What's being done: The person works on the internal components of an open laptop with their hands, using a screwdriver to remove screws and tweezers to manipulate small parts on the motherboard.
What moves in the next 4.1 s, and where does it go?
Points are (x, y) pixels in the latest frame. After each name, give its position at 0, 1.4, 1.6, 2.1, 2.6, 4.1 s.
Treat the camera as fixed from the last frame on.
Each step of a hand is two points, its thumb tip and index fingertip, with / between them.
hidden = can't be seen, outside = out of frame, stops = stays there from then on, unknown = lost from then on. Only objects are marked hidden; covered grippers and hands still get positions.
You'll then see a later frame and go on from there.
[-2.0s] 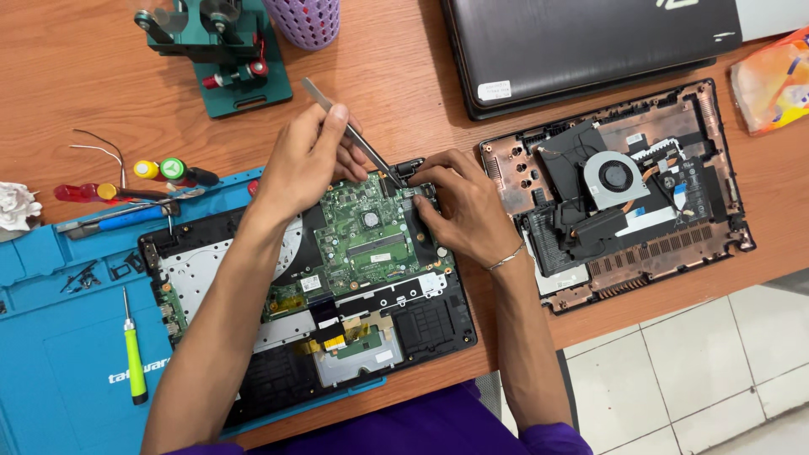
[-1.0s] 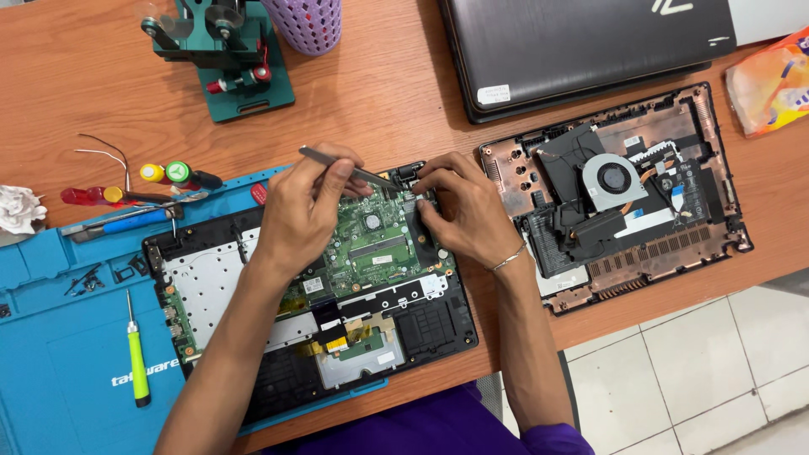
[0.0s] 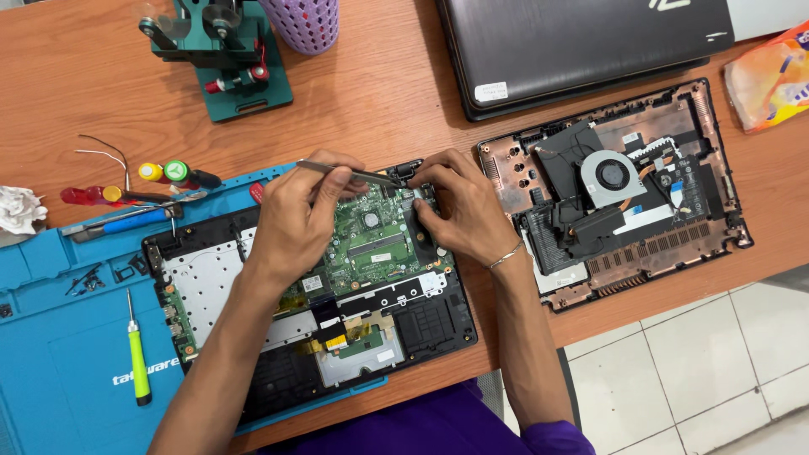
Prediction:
metal tweezers: (351, 174) (346, 140) (346, 139) (347, 139) (346, 143) (348, 157)
left hand: (346, 169)/(358, 172) (332, 118)/(352, 140) (332, 119)/(350, 141) (331, 117)/(349, 140) (328, 116)/(344, 147) (346, 147)/(358, 160)

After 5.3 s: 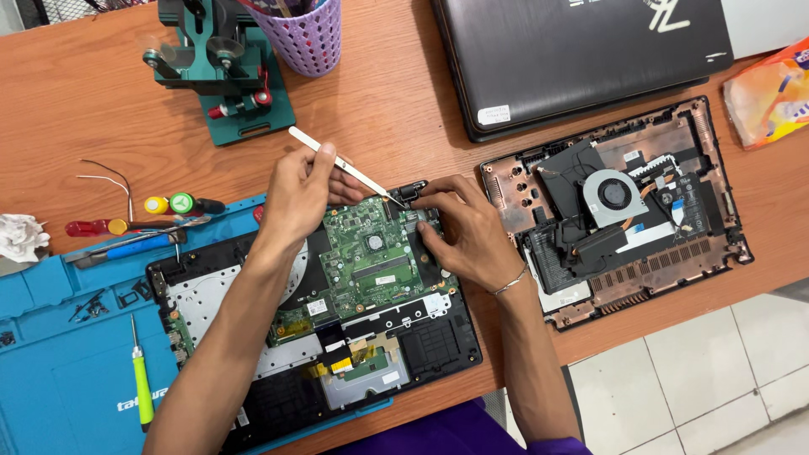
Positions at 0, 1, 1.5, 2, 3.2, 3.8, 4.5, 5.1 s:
metal tweezers: (346, 167) (311, 170) (303, 227) stops
left hand: (327, 144)/(344, 172) (292, 154)/(319, 172) (282, 220)/(308, 228) (275, 214)/(306, 222) stops
right hand: (421, 227)/(419, 207) (411, 217)/(419, 209) (410, 208)/(420, 203) (410, 205)/(417, 202) (407, 201)/(419, 202) (406, 202)/(415, 200) (408, 209)/(414, 205) (416, 197)/(424, 198)

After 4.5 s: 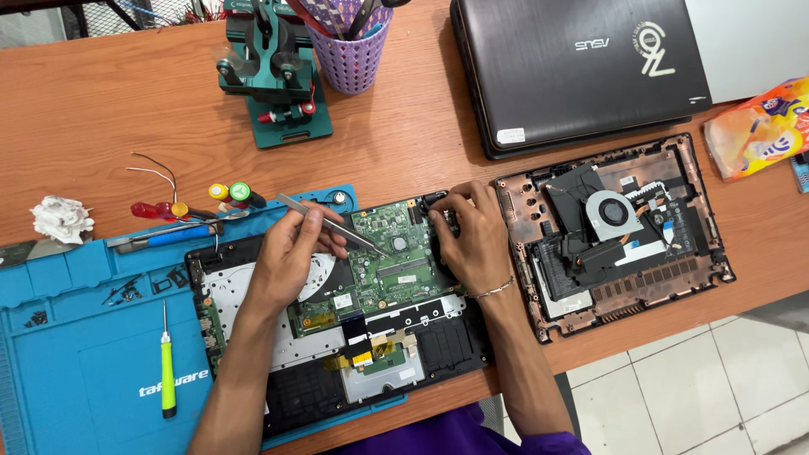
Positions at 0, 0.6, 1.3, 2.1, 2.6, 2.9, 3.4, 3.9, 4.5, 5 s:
metal tweezers: (334, 225) (333, 226) (269, 225) (265, 200) (273, 187) (276, 170) (273, 184) (246, 201) stops
lime green screwdriver: (167, 369) (167, 369) (167, 369) (167, 369) (167, 369) (167, 369) (167, 369) (167, 369) (167, 369) (114, 345)
left hand: (315, 211)/(338, 221) (315, 213)/(339, 224) (281, 224)/(282, 218) (275, 191)/(263, 192) (282, 182)/(267, 190) (283, 171)/(272, 173) (278, 192)/(271, 173) (156, 313)/(159, 293) (163, 388)/(142, 385) (100, 371)/(93, 363)
right hand: (432, 214)/(438, 210) (439, 204)/(446, 205) (436, 209)/(438, 199) (405, 228)/(407, 217) (407, 227)/(410, 217) (408, 228)/(409, 218) (407, 227)/(410, 216) (424, 210)/(423, 189) (443, 194)/(433, 182) (441, 197)/(435, 183)

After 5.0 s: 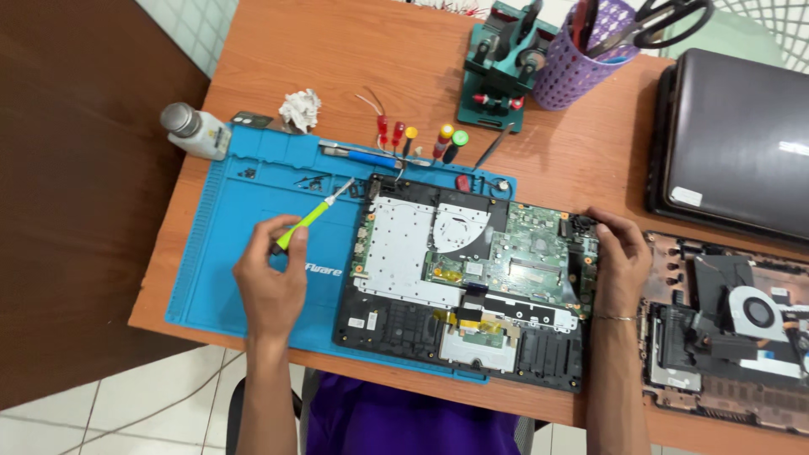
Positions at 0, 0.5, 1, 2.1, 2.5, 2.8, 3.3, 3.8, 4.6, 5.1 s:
lime green screwdriver: (307, 220) (458, 151) (475, 149) (470, 157) (467, 156) (465, 158) (454, 128) (490, 155) (506, 159) (509, 167)
left hand: (302, 231)/(296, 225) (472, 154)/(460, 145) (493, 146)/(470, 158) (478, 153)/(473, 144) (465, 152)/(470, 135) (465, 155)/(469, 136) (486, 115)/(472, 121) (508, 157)/(492, 154) (520, 163)/(505, 163) (366, 228)/(364, 209)

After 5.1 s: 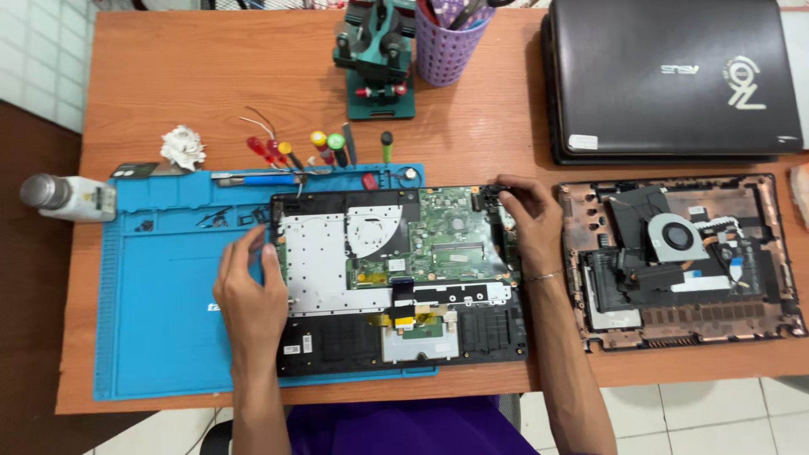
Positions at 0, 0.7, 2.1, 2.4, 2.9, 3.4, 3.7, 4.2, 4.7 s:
left hand: (269, 247)/(263, 228) (261, 263)/(268, 244) (390, 337)/(396, 331) (387, 332)/(392, 324) (386, 318)/(380, 299) (391, 313)/(391, 302) (392, 320)/(392, 306) (367, 313)/(356, 286) (287, 310)/(265, 287)
right hand: (502, 197)/(503, 181) (523, 187)/(512, 170) (441, 333)/(440, 307) (446, 315)/(449, 309) (448, 294)/(456, 289) (448, 293)/(452, 287) (438, 321)/(436, 306) (496, 303)/(502, 277) (512, 290)/(527, 254)

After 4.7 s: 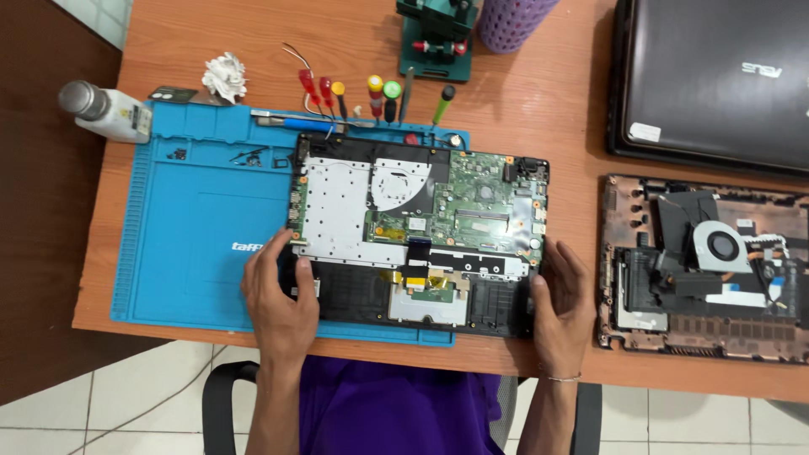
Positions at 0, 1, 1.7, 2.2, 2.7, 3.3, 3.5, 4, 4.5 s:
left hand: (305, 260)/(287, 233) (298, 260)/(282, 237) (306, 278)/(289, 246) (411, 339)/(414, 298) (411, 324)/(403, 300) (409, 334)/(409, 315) (409, 337)/(420, 319) (426, 364)/(427, 353) (404, 327)/(420, 310)
right hand: (537, 277)/(559, 243) (555, 274)/(566, 251) (559, 282)/(572, 252) (555, 283)/(568, 257) (544, 297)/(558, 266) (550, 292)/(557, 264) (555, 288)/(560, 263) (549, 280)/(549, 249) (540, 275)/(541, 244)

